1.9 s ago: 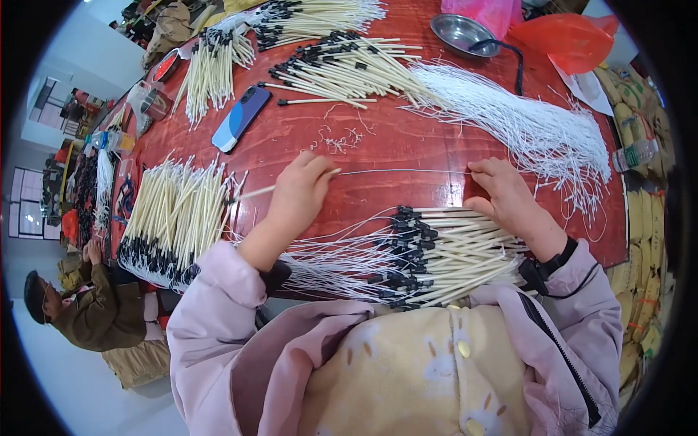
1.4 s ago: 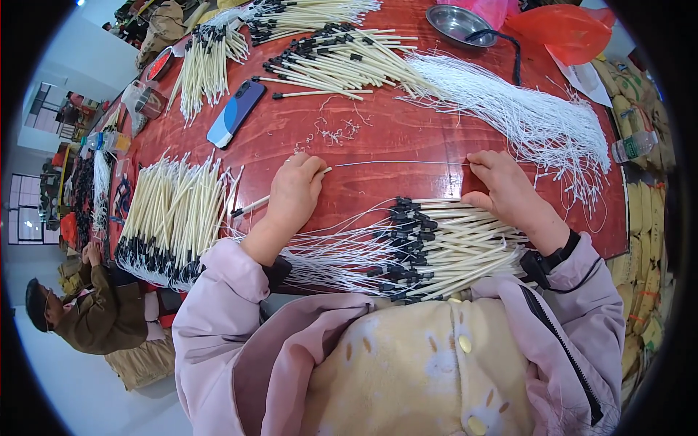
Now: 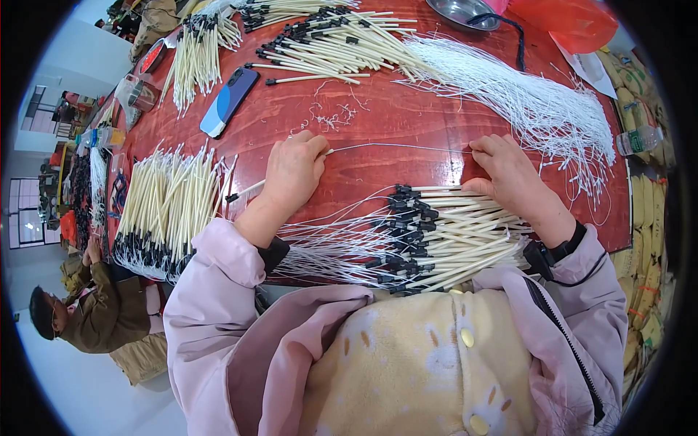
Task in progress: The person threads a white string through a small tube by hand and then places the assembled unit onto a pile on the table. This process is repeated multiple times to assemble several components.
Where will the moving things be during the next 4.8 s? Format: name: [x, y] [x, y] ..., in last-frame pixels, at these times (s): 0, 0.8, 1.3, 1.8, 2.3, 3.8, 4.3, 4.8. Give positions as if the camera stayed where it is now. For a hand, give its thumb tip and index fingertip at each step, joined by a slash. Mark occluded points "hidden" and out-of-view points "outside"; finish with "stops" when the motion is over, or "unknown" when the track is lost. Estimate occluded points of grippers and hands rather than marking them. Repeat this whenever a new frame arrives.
cream tube with black tip: [279, 174] [392, 139] [387, 152] [415, 149] [461, 189] hidden hidden hidden
white string: [397, 145] [444, 138] [326, 153] [306, 141] hidden hidden hidden hidden
white string: hidden hidden hidden hidden hidden [428, 152] [409, 154] [389, 163]
left hand: [322, 156]/[322, 150] [403, 151]/[399, 137] [318, 136]/[312, 140] [253, 135]/[252, 145] [242, 176]/[232, 163] [364, 159]/[359, 159] [339, 158]/[333, 161] [329, 116]/[318, 102]
right hand: [469, 190]/[476, 157] [457, 172]/[452, 129] [440, 147]/[442, 145] [482, 157]/[486, 156] [502, 242]/[506, 212] [475, 205]/[475, 146] [480, 211]/[480, 156] [480, 211]/[484, 160]

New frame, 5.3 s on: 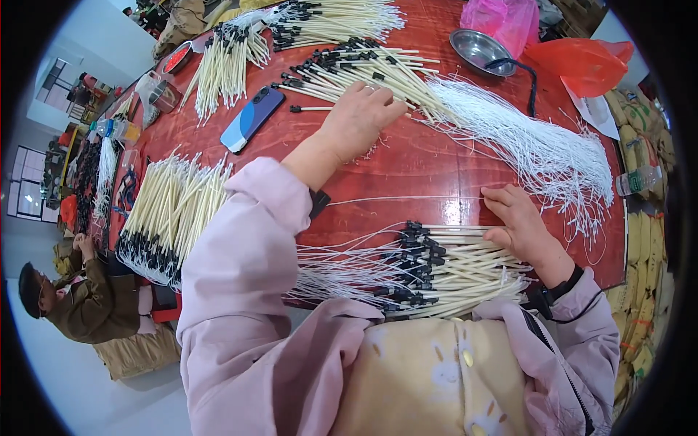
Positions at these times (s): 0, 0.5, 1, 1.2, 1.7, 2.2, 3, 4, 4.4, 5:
cream tube with black tip: [329, 98] [259, 227] [268, 226] [269, 223] [269, 221] [274, 213] [285, 211] [342, 179] [393, 183] [395, 180]
white string: [401, 197] [400, 194] [399, 193] [401, 191] [400, 190] [402, 178] [402, 179] [429, 188] [458, 191] [464, 192]
left hand: [387, 116]/[393, 113] [297, 211]/[299, 205] [305, 210]/[308, 203] [307, 207]/[310, 200] [307, 205]/[310, 198] [313, 197]/[316, 192] [318, 197]/[335, 181] [386, 182]/[387, 175] [428, 200]/[428, 183] [439, 198]/[443, 183]
right hand: [482, 243]/[490, 200] [480, 238]/[489, 200] [478, 240]/[488, 200] [477, 242]/[488, 200] [477, 243]/[488, 201] [479, 242]/[488, 202] [480, 239]/[488, 202] [482, 238]/[482, 198] [470, 217]/[470, 173] [474, 209]/[473, 177]

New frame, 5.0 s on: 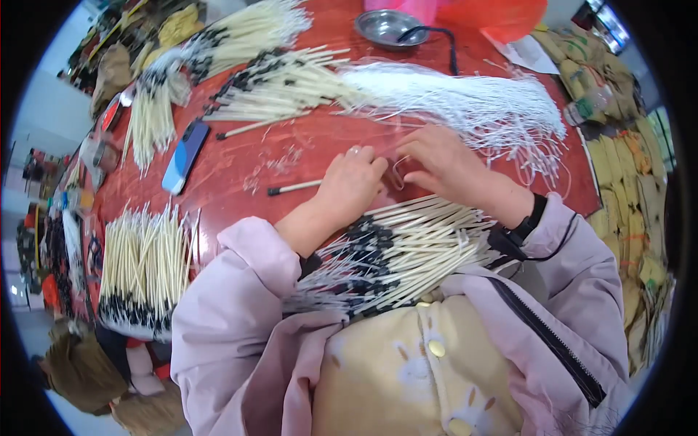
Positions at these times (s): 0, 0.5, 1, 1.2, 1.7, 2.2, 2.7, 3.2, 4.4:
cream tube with black tip: [326, 181] [316, 181] [315, 195] [313, 200] [309, 214] [319, 213] [322, 214] [327, 213] [325, 219]
white string: [396, 171] [388, 166] [389, 177] [387, 181] [381, 193] [397, 189] [400, 193] hidden hidden
left hand: [374, 185]/[373, 170] [372, 169]/[369, 162] [377, 178]/[377, 175] [374, 182]/[374, 177] [372, 192]/[372, 188] [385, 196]/[393, 179] [391, 200]/[394, 190] [394, 208]/[405, 187] [397, 204]/[416, 138]
right hand: [409, 184]/[398, 154] [394, 189]/[397, 159] [388, 198]/[396, 175] [387, 198]/[394, 178] [389, 204]/[392, 196] [405, 199]/[405, 192] [406, 202]/[406, 193] [406, 206]/[408, 199] [402, 199]/[407, 194]

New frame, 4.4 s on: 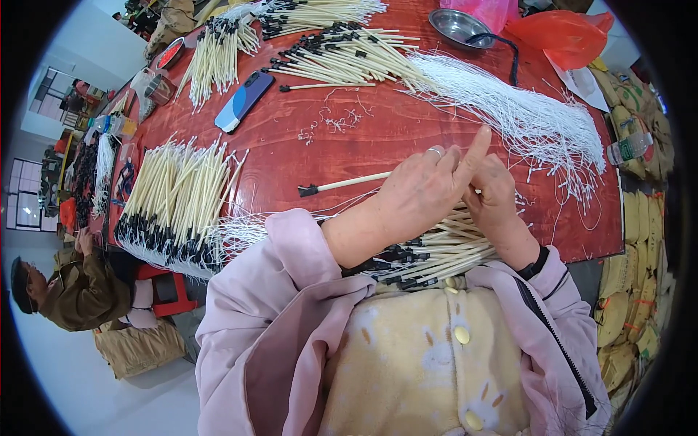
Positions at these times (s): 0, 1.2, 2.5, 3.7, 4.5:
cream tube with black tip: [376, 177] [388, 175] [470, 239] hidden hidden
white string: hidden hidden hidden [436, 150] [401, 162]
left hand: [446, 181]/[478, 122] [439, 171]/[467, 124] [157, 217]/[163, 219] [386, 160]/[388, 154] [335, 156]/[319, 156]
right hand: [451, 179]/[457, 175] [455, 177]/[458, 172] [531, 236]/[535, 223] [478, 180]/[477, 141] [470, 197]/[475, 156]

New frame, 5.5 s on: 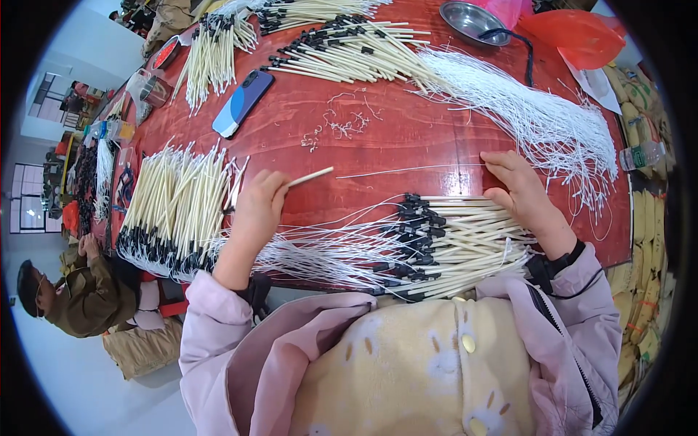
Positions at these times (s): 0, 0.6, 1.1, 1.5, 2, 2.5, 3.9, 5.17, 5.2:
cream tube with black tip: [280, 187] [283, 195] [284, 193] [366, 170] [404, 170] [455, 192] hidden hidden hidden
white string: [409, 169] [408, 169] [407, 169] [444, 165] [469, 174] [325, 190] hidden hidden hidden
white string: hidden hidden hidden hidden hidden hidden [450, 137] [438, 141] [434, 144]
left hand: [284, 185]/[286, 180] [285, 193]/[289, 189] [288, 193]/[291, 188] [374, 178]/[373, 175] [344, 178]/[332, 171] [197, 192]/[193, 193] [434, 140]/[438, 132] [377, 159]/[374, 159] [372, 162]/[370, 163]
right hand: [486, 196]/[489, 164] [484, 200]/[489, 165] [481, 202]/[488, 166] [471, 208]/[479, 164] [458, 181]/[454, 158] [515, 200]/[519, 199] [459, 138]/[453, 122] [495, 132]/[492, 107] [493, 138]/[490, 112]

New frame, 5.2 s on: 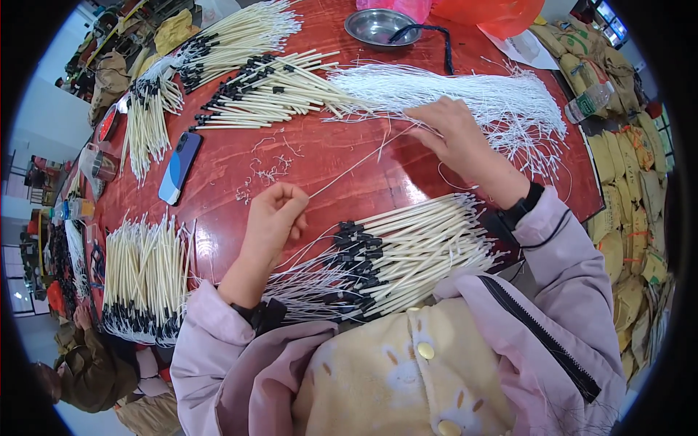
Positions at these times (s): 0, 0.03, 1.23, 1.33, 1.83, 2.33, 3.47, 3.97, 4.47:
white string: [360, 162] [357, 166] [334, 191] [332, 192] [360, 182] [350, 183] [329, 187] [324, 183] [322, 185]
cream tube with black tip: hidden hidden hidden hidden hidden [293, 110] [212, 250] stops
left hand: [306, 196]/[303, 197] [303, 200]/[301, 202] [257, 220]/[249, 228] [255, 220]/[246, 227] [359, 106]/[358, 101] [345, 117]/[347, 111] [235, 234]/[236, 227] stops
right hand: [418, 135]/[409, 111] [418, 141]/[408, 116] [423, 213]/[421, 156] [423, 214]/[422, 156] [423, 219]/[425, 162] [421, 220]/[422, 159] [418, 216]/[424, 159] stops

